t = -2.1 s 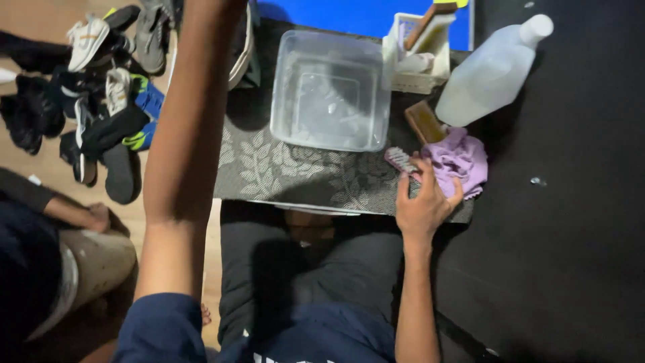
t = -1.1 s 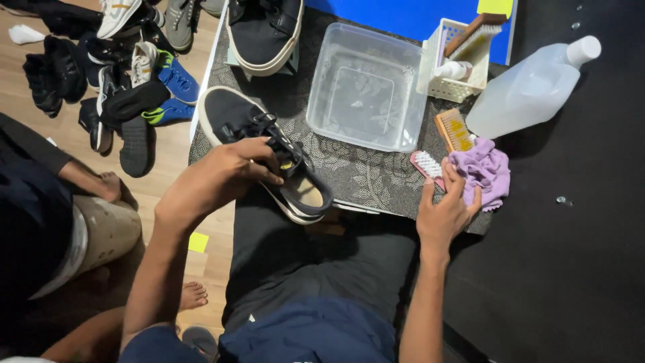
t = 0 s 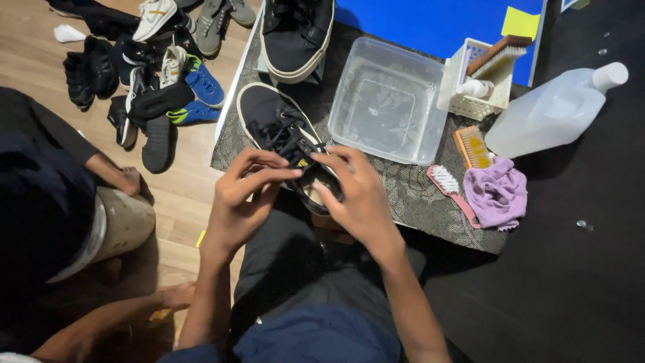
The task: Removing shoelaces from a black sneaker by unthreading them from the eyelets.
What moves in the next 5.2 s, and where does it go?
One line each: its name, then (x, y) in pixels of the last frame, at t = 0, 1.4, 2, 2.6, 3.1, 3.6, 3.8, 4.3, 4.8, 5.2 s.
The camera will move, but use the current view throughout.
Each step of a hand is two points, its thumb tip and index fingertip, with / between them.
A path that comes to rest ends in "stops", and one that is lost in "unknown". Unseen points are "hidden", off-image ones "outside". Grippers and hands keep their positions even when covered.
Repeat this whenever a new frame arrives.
black shoelace: (282, 131) (293, 136) (285, 132) (274, 144) (285, 130) (273, 139) (276, 132) (287, 133) stops
left hand: (279, 175)/(298, 174) (278, 163)/(276, 148) (284, 154)/(283, 151) (239, 151)/(235, 149) (295, 153)/(294, 153) (240, 152)/(236, 131) (294, 153)/(295, 140) (287, 132)/(287, 138) (292, 134)/(285, 122) (292, 139)/(287, 138)
right hand: (315, 185)/(312, 154) (381, 192)/(377, 206) (297, 176)/(305, 151) (313, 164)/(304, 142) (313, 166)/(307, 142) stops

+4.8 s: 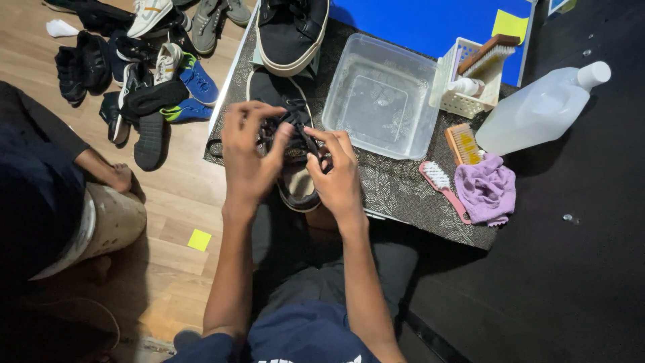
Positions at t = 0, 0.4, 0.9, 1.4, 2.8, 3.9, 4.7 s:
left hand: (288, 123)/(281, 111) (287, 130)/(282, 128) (273, 122)/(261, 129) (285, 140)/(291, 131) (278, 123)/(274, 124) (292, 132)/(292, 129) (258, 128)/(257, 123)
right hand: (312, 155)/(306, 128) (310, 156)/(306, 130) (312, 157)/(307, 129) (313, 155)/(308, 129) (314, 154)/(310, 128) (315, 152)/(317, 124) (315, 155)/(320, 126)

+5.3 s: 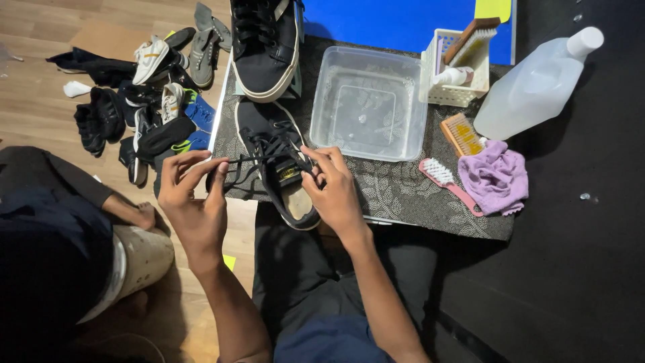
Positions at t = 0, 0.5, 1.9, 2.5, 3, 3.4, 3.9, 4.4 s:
black shoelace: (262, 154) (253, 160) (271, 147) (269, 145) (267, 146) (267, 147) (269, 148) (288, 155)
left hand: (223, 160)/(223, 158) (197, 173)/(195, 169) (261, 175)/(254, 150) (262, 176)/(255, 151) (261, 176)/(254, 150) (262, 174)/(256, 150) (259, 173)/(257, 155) (253, 170)/(259, 146)
right hand: (305, 174)/(302, 147) (307, 173)/(305, 141) (312, 145)/(310, 144) (275, 174)/(255, 169) (313, 171)/(295, 157) (329, 177)/(299, 163) (271, 179)/(277, 178) (351, 199)/(352, 199)

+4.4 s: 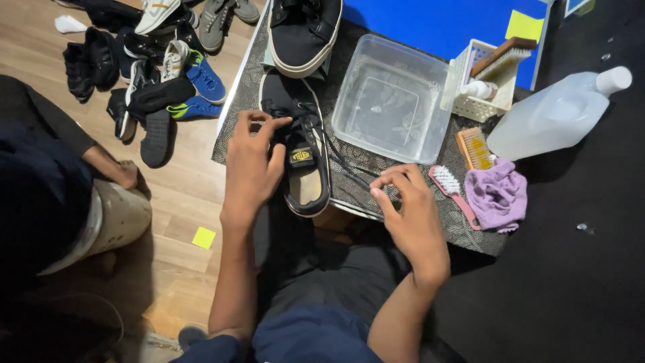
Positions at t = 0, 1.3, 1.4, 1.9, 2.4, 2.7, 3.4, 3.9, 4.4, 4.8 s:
black shoelace: (317, 136) (297, 117) (297, 119) (305, 119) (313, 129) (316, 127) (331, 141) (321, 127) (332, 131) (335, 136)
left hand: (276, 145)/(287, 122) (289, 140)/(293, 131) (286, 137)/(292, 127) (315, 143)/(325, 136) (300, 146)/(298, 137) (299, 133)/(303, 133) (314, 152)/(314, 131) (286, 150)/(277, 117) (278, 150)/(288, 114) (289, 138)/(295, 123)
right hand: (373, 192)/(374, 192) (307, 126)/(310, 130) (306, 127)/(306, 123) (310, 143)/(308, 148) (319, 139)/(317, 137) (319, 150)/(325, 131) (313, 148)/(305, 141) (325, 148)/(320, 152) (390, 159)/(378, 173) (389, 173)/(386, 189)

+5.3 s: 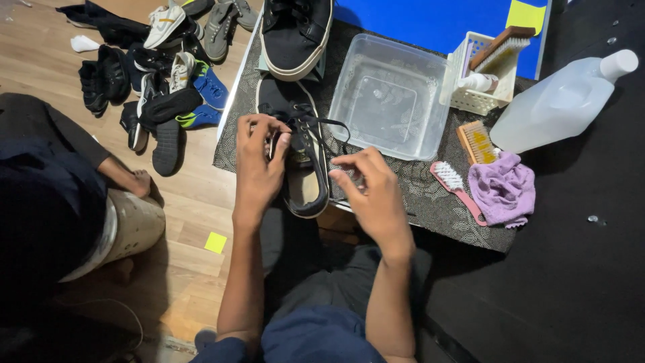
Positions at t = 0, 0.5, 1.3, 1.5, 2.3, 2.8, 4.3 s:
black shoelace: (317, 125) (293, 121) (300, 121) (290, 122) (300, 122) stops
left hand: (284, 132)/(284, 132) (242, 120)/(239, 113) (267, 118)/(272, 122) (234, 115)/(240, 119) (282, 140)/(285, 129) (286, 133)/(279, 141) (259, 128)/(262, 136)
right hand: (330, 171)/(332, 161) (312, 174)/(309, 150) (316, 173)/(316, 150) stops

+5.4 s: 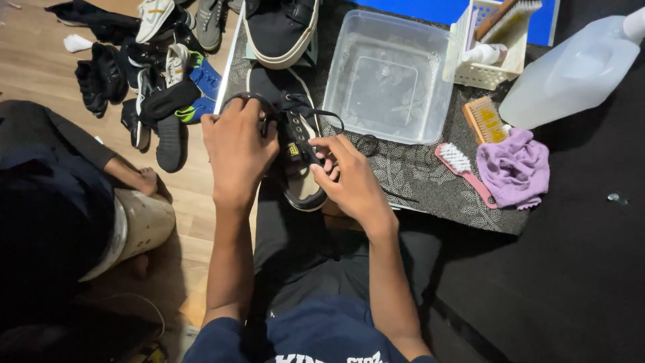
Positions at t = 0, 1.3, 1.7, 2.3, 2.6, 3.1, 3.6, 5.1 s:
black shoelace: (293, 108) (297, 106) (285, 112) (284, 100) (285, 98) (277, 102) (272, 99) (293, 99)
left hand: (273, 127)/(262, 120) (278, 96)/(283, 101) (278, 101)/(288, 100) (292, 123)/(289, 104) (276, 127)/(276, 113) (254, 104)/(256, 99) (251, 128)/(261, 111) (259, 130)/(255, 113)
right hand: (314, 168)/(309, 144) (314, 167)/(309, 141) (286, 126)/(278, 100) (296, 105)/(287, 98) (296, 93)/(296, 70) (269, 135)/(273, 116) (265, 98)/(272, 105) (338, 56)/(334, 58)

